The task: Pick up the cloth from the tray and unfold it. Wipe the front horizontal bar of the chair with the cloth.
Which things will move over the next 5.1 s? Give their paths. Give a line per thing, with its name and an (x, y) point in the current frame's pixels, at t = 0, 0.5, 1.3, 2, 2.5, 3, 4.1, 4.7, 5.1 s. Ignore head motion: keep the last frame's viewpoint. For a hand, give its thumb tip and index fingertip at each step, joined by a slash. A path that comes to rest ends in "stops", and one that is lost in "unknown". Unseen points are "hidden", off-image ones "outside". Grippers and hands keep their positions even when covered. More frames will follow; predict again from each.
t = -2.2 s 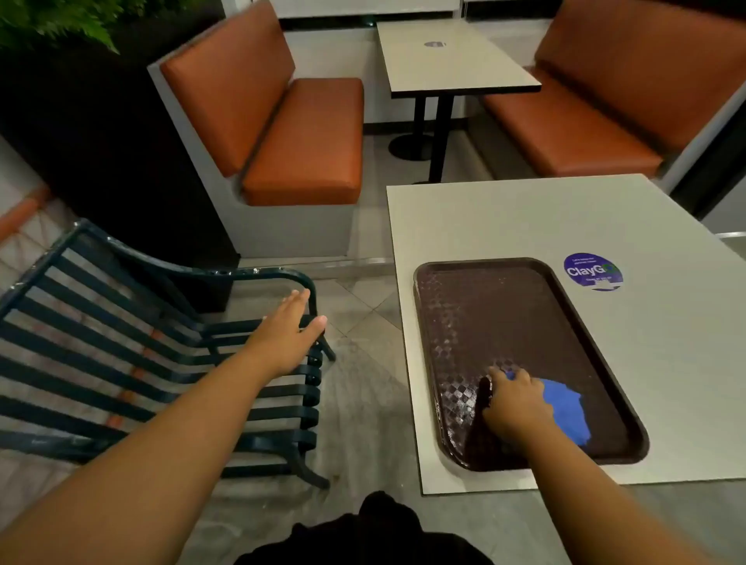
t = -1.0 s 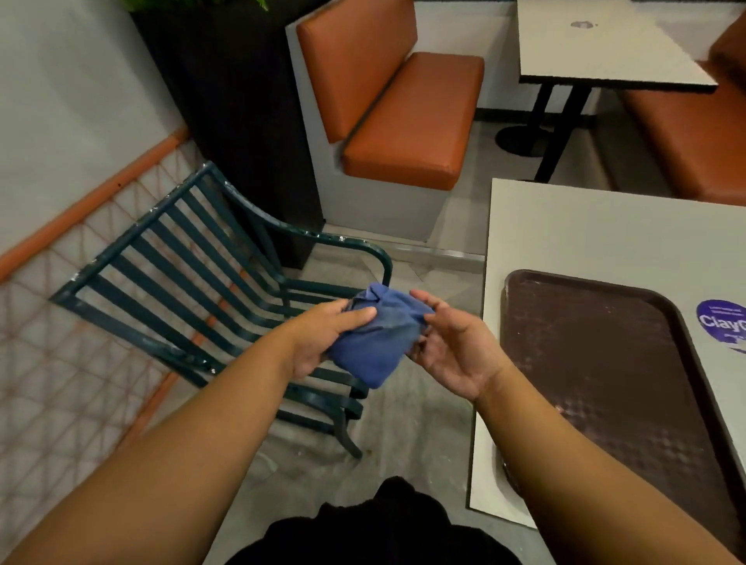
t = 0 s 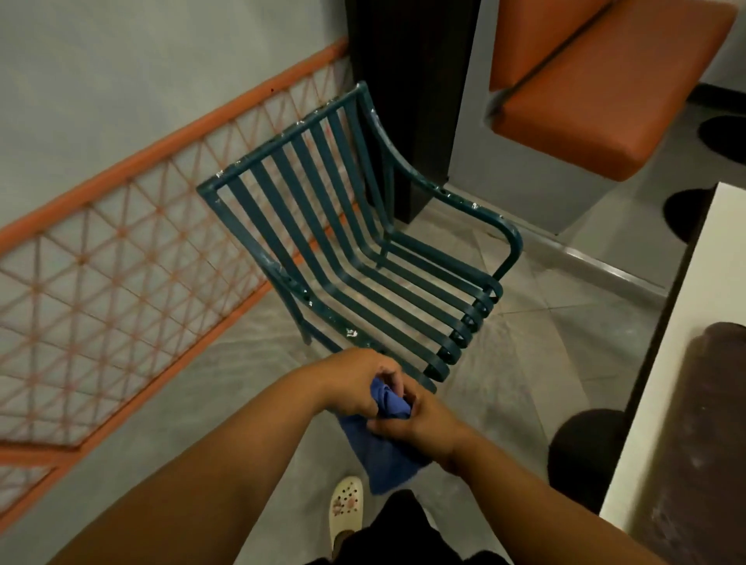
blue cloth: (385, 443) (424, 395) (396, 365) (404, 367) (403, 372) (415, 391) (406, 400) (400, 408) (417, 376)
left hand: (373, 412)/(401, 395) (352, 333)/(347, 307) (375, 350)/(371, 355) (359, 381)/(371, 343) (360, 379)/(372, 343) (378, 378)/(373, 345) (375, 375)/(374, 343) (371, 383)/(369, 364) (367, 375)/(373, 344)
right hand: (371, 430)/(368, 388) (428, 381)/(427, 362) (387, 376)/(394, 350) (394, 383)/(404, 354) (381, 392)/(388, 359) (408, 367)/(397, 368) (416, 400)/(418, 391) (417, 400)/(407, 399) (411, 385)/(416, 370)

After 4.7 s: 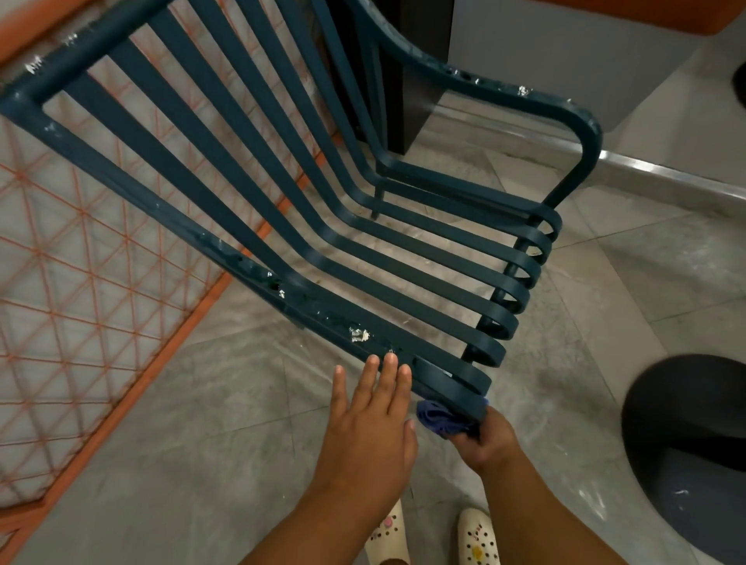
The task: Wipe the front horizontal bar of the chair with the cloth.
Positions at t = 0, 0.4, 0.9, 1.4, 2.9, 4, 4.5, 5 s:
blue cloth: (445, 419) (482, 392) (423, 358) (381, 343) (379, 344) (337, 320) (315, 306) (327, 308)
left hand: (408, 422)/(396, 381) (400, 410)/(403, 355) (338, 366)/(327, 308) (313, 365)/(318, 306) (297, 364)/(320, 301) (270, 337)/(263, 282) (259, 330)/(252, 272) (249, 324)/(258, 267)
right hand: (469, 408)/(452, 404) (476, 411)/(478, 382) (413, 388)/(414, 345) (356, 370)/(337, 328) (370, 382)/(341, 338) (330, 367)/(299, 327) (316, 327)/(303, 292) (323, 345)/(303, 305)

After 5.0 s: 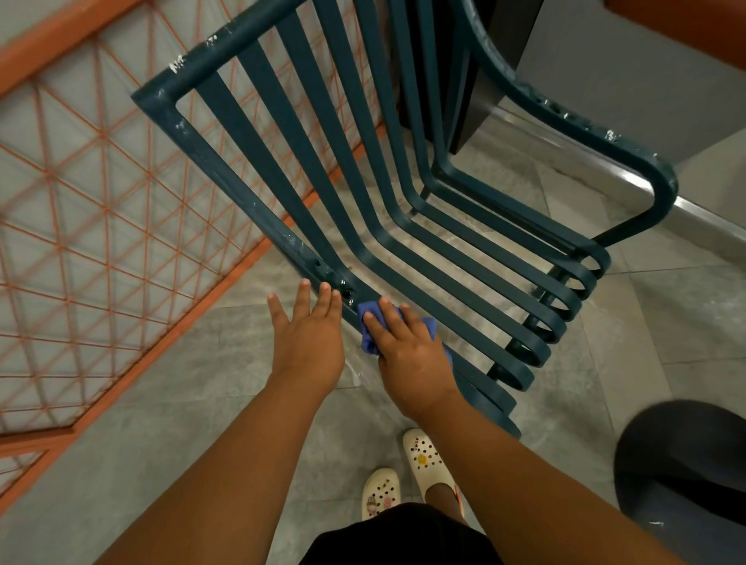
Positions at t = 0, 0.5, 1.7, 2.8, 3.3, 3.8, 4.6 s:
blue cloth: (392, 323) (417, 346) (344, 294) (355, 293) (372, 313) (342, 294) (332, 291)
left hand: (323, 329)/(336, 276) (322, 334)/(335, 278) (305, 335)/(302, 281) (306, 338)/(296, 288) (309, 328)/(300, 277) (307, 330)/(296, 279) (282, 334)/(268, 284)
right hand: (383, 356)/(370, 317) (403, 314)/(398, 331) (334, 316)/(327, 281) (351, 328)/(325, 294) (364, 283)/(361, 302) (353, 314)/(347, 279) (349, 326)/(326, 295)

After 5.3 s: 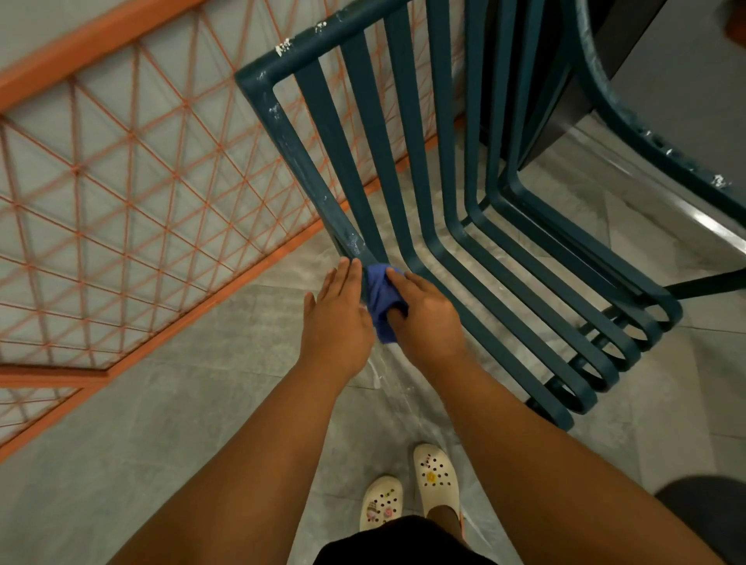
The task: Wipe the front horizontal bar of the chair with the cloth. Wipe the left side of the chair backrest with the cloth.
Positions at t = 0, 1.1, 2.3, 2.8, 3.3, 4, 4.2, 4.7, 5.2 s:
blue cloth: (384, 299) (387, 284) (443, 363) (439, 333) (339, 232) (362, 262) (334, 223) (293, 166) (307, 179)
left hand: (358, 300)/(351, 252) (344, 318)/(337, 272) (348, 316)/(342, 265) (345, 308)/(337, 253) (308, 241)/(296, 198) (297, 220)/(290, 179) (297, 219)/(285, 167) (276, 193)/(263, 145) (276, 189)/(269, 141)
right hand: (392, 300)/(393, 263) (392, 275)/(385, 263) (446, 394)/(445, 348) (441, 340)/(446, 332) (344, 265)/(327, 218) (374, 274)/(373, 232) (343, 247)/(340, 205) (302, 201)/(303, 136) (302, 192)/(328, 153)

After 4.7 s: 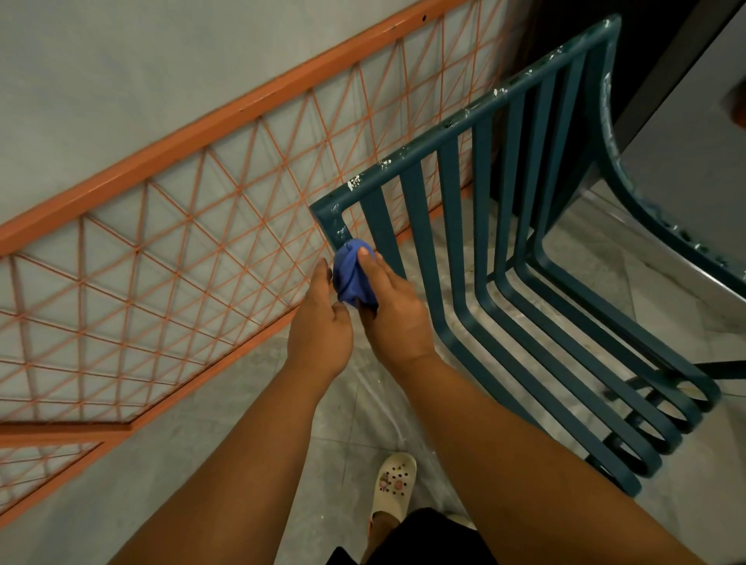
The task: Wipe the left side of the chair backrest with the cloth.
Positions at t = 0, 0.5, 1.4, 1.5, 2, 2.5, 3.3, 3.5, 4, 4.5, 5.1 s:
blue cloth: (353, 273) (364, 282) (374, 301) (374, 301) (372, 289) (391, 326) (377, 291) (351, 241) (331, 226) (328, 233) (336, 247)
left hand: (338, 299)/(327, 254) (337, 295)/(331, 250) (337, 291)/(341, 250) (338, 290)/(342, 250) (340, 289)/(344, 254) (333, 294)/(339, 254) (333, 286)/(346, 258) (331, 277)/(337, 251) (318, 271)/(319, 243) (314, 263)/(316, 236) (294, 273)/(287, 240)
right hand: (359, 302)/(364, 248) (359, 295)/(383, 257) (376, 302)/(378, 275) (374, 295)/(374, 278) (376, 264)/(365, 272) (387, 334)/(401, 319) (381, 307)/(384, 269) (359, 260)/(366, 212) (354, 252)/(322, 213) (341, 263)/(318, 220) (343, 279)/(321, 241)

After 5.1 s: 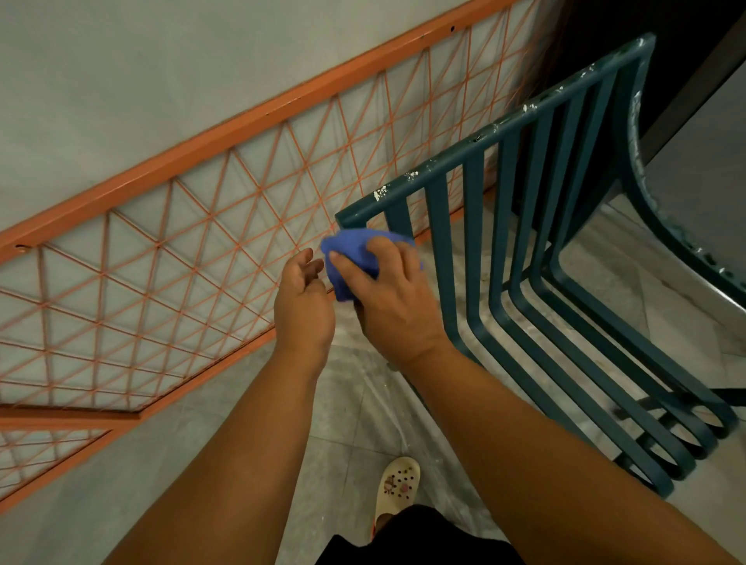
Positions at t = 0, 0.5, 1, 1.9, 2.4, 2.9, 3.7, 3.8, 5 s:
blue cloth: (359, 256) (385, 291) (393, 333) (393, 179) (383, 183) (367, 209) (391, 200) (388, 215) (416, 169)
left hand: (316, 279)/(311, 246) (287, 287)/(285, 257) (333, 258)/(321, 225) (349, 212)/(344, 203) (346, 211)/(345, 210) (350, 209)/(343, 207) (348, 209)/(349, 214) (348, 204)/(349, 212) (375, 184)/(368, 198)
right hand: (364, 287)/(345, 250) (381, 326)/(369, 295) (397, 358)/(385, 339) (359, 207)/(359, 186) (368, 198)/(362, 192) (362, 203)/(375, 207) (369, 226)/(379, 181) (369, 241)/(380, 194) (405, 204)/(387, 175)

